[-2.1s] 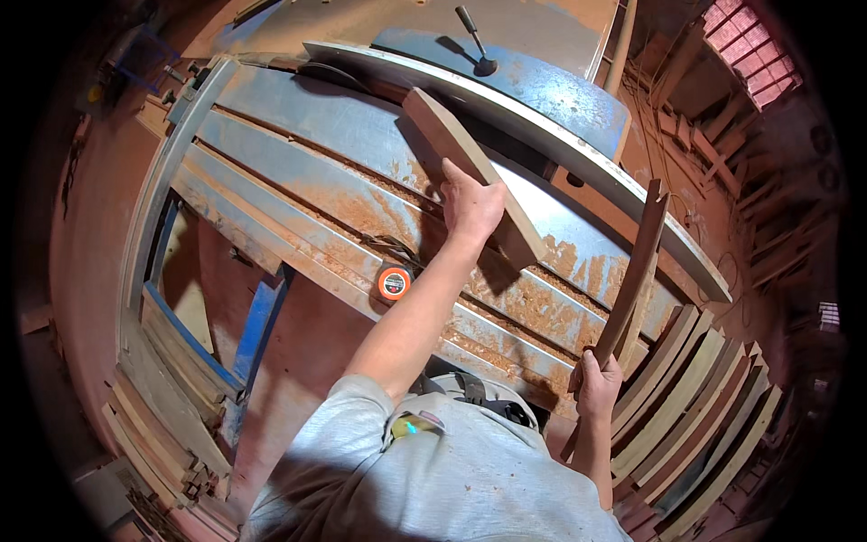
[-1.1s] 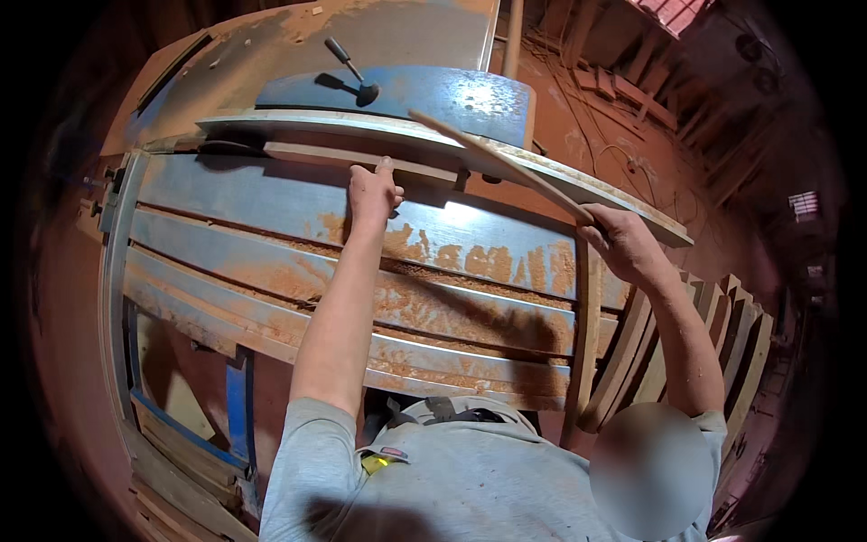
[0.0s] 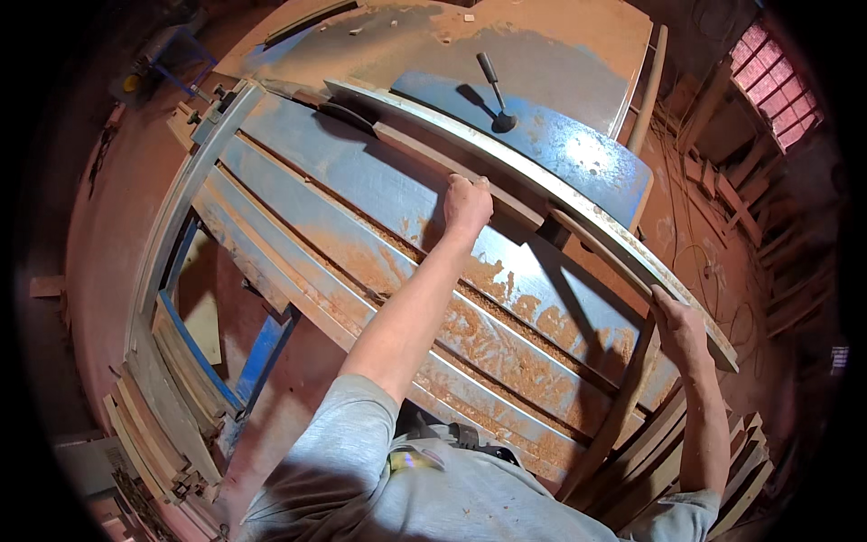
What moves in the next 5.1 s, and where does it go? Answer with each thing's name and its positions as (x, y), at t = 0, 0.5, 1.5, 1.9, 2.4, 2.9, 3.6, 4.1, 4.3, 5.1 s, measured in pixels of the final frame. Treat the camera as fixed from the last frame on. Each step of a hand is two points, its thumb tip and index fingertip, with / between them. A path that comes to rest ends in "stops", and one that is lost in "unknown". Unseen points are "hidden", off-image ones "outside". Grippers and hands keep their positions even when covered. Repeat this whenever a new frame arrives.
reddish-brown wooden block: (458, 176) (444, 168) (417, 152) (405, 142) (375, 137) (363, 131) (341, 119) (320, 110) (320, 102) (266, 86)
notched wooden push stick: (606, 255) (591, 242) (556, 216) (537, 201) (511, 185) (487, 171) (458, 151) (454, 149) (454, 148) (372, 100)
thin wooden offcut strip: hidden hidden hidden hidden hidden hidden hidden (344, 125) (349, 120) (285, 104)
left hand: (485, 179)/(468, 189) (468, 172)/(455, 182) (434, 149)/(427, 162) (423, 148)/(420, 161) (272, 261)/(245, 260) (273, 272)/(250, 278) (251, 258)/(248, 260) (282, 117)/(281, 106) (297, 105)/(297, 94) (236, 116)/(237, 112)
right hand: (654, 307)/(653, 289) (642, 296)/(641, 279) (610, 265)/(608, 248) (590, 247)/(591, 233) (566, 230)/(568, 215) (541, 209)/(544, 199) (514, 187)/(523, 180) (506, 185)/(508, 172) (504, 186)/(506, 170) (415, 107)/(423, 106)

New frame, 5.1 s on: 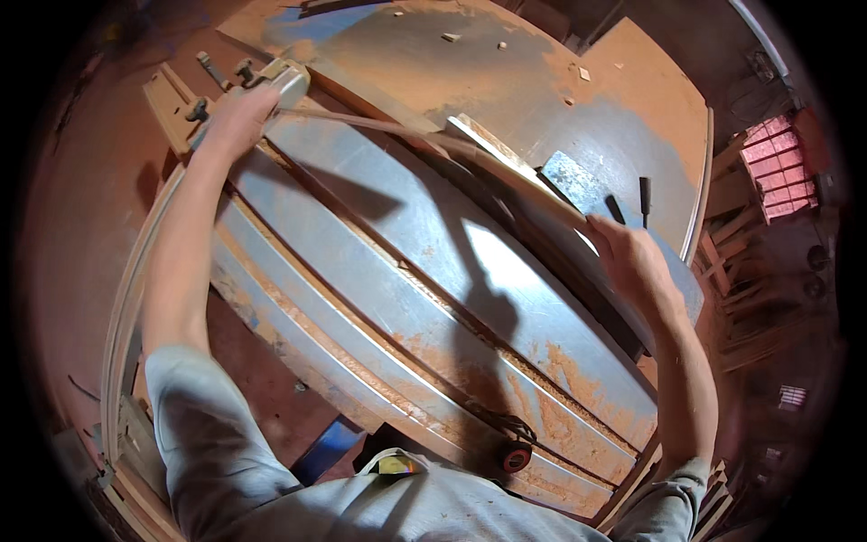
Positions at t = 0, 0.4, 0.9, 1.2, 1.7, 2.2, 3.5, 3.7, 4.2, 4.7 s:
reddish-brown wooden block: (373, 103) (373, 103) (365, 99) (342, 64) (382, 358) (574, 382) (602, 320) (595, 310) (593, 303) (584, 292)
notched wooden push stick: (522, 183) (518, 151) (621, 332) (636, 345) (633, 346) (672, 407) (662, 375) (655, 363) (652, 354) (648, 348)
thin wooden offcut strip: (359, 122) (250, 264) (248, 268) (247, 271) stops
left hand: (268, 117)/(272, 111) (236, 301)/(228, 313) (357, 71)/(339, 88) (314, 53)/(330, 52) (328, 241)/(389, 231) (544, 337)/(541, 331) (600, 306)/(580, 302) (592, 295)/(567, 289) (583, 284)/(563, 283) (568, 268)/(553, 271)
right hand: (592, 233)/(590, 225) (590, 210)/(584, 203) (639, 410)/(628, 398) (641, 423)/(629, 410) (647, 423)/(634, 409) (654, 471)/(654, 457) (680, 413)/(682, 402) (675, 404)/(678, 393) (672, 397)/(674, 386) (669, 388)/(671, 377)

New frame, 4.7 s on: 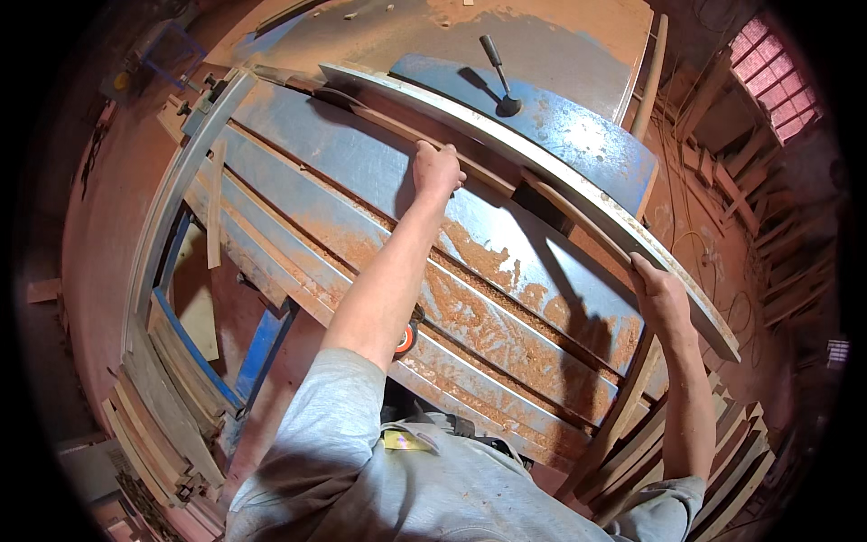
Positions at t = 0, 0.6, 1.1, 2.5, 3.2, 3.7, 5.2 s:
reddish-brown wooden block: (436, 145) (414, 135) (393, 121) (338, 101) (348, 97) (318, 87) (306, 82)
notched wooden push stick: (583, 220) (555, 200) (533, 184) (489, 149) (488, 151) (452, 131) (476, 297)
thin wooden offcut strip: hidden hidden hidden (361, 115) (365, 113) (342, 104) (232, 150)
left hand: (450, 145)/(442, 154) (475, 160)/(458, 168) (460, 152)/(445, 160) (284, 101)/(285, 89) (290, 86)/(290, 82) (270, 78)/(273, 76) (291, 62)/(287, 79)
right hand: (632, 272)/(632, 258) (607, 252)/(609, 238) (585, 231)/(589, 222) (528, 185)/(533, 174) (519, 181)/(521, 165) (468, 142)/(478, 137) (471, 358)/(473, 350)

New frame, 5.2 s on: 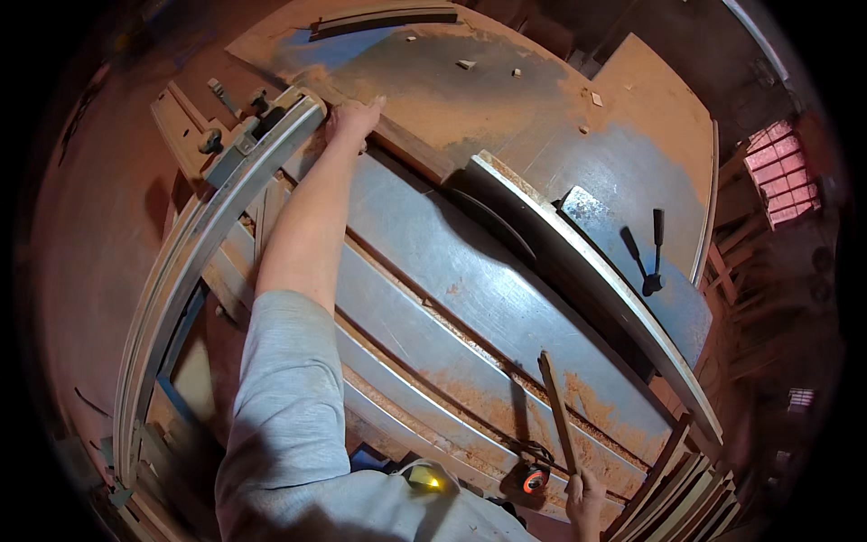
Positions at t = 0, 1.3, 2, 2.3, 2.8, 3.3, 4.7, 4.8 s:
reddish-brown wooden block: (393, 138) (562, 484) (487, 527) outside outside outside outside outside
thin wooden offcut strip: (268, 217) (270, 256) (244, 521) outside outside hidden hidden hidden
thin wooden offcut strip: (274, 213) (272, 253) (238, 531) hidden outside hidden hidden hidden
left hand: (377, 103)/(364, 124) (277, 336)/(255, 333) outside outside outside outside/(242, 540) outside outside
right hand: (574, 478)/(573, 471) (539, 532)/(549, 508) outside/(499, 539) outside outside outside outside outside

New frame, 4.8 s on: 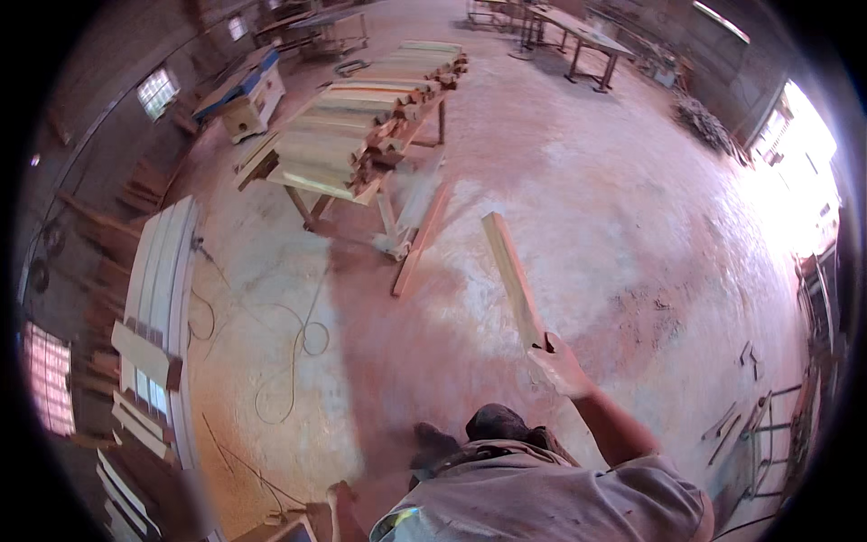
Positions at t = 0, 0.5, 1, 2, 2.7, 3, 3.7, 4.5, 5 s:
reddish-brown wooden block: (516, 287) (531, 221) (479, 84) (425, 45) (432, 41) hidden hidden hidden hidden
left hand: (343, 478)/(344, 481) (330, 377)/(335, 383) (395, 313)/(397, 318) (450, 230)/(455, 233) (444, 214)/(447, 219) (452, 223)/(453, 229) (557, 324)/(561, 321) (526, 445)/(528, 440) outside
right hand: (529, 351)/(531, 349) (545, 262)/(553, 269) (510, 115)/(515, 107) (443, 56)/(445, 51) (446, 55)/(448, 50) (461, 122)/(462, 126) (436, 237)/(439, 244) (367, 520)/(364, 513) outside

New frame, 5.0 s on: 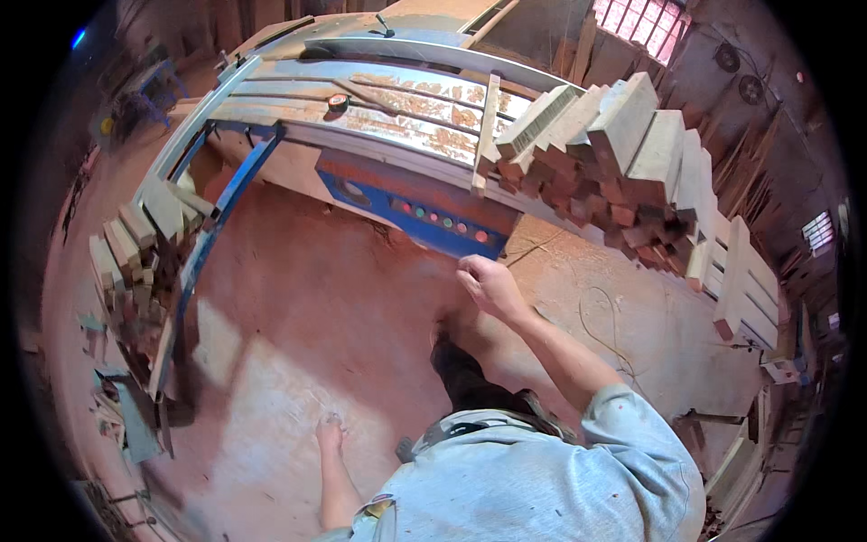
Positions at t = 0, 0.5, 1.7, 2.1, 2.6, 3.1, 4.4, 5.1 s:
notched wooden push stick: (370, 98) (368, 111) (531, 231) (525, 191) (425, 130) (434, 121) (441, 111) (458, 109)
rough yellowish wooden block: (535, 119) (535, 119) (539, 117) (460, 83) (352, 79) (348, 72) (348, 50) (361, 57)
left hand: (336, 423)/(335, 418) (313, 366)/(312, 369) (537, 137)/(534, 144) (443, 98)/(462, 112) (342, 85)/(376, 94) (338, 76)/(362, 76) (344, 56)/(355, 55) (359, 65)/(367, 68)
right hand: (457, 274)/(459, 267) (374, 127)/(379, 119) (472, 221)/(471, 223) (466, 195)/(465, 197) (383, 149)/(382, 157) (400, 140)/(399, 146) (412, 127)/(410, 134) (431, 126)/(431, 132)

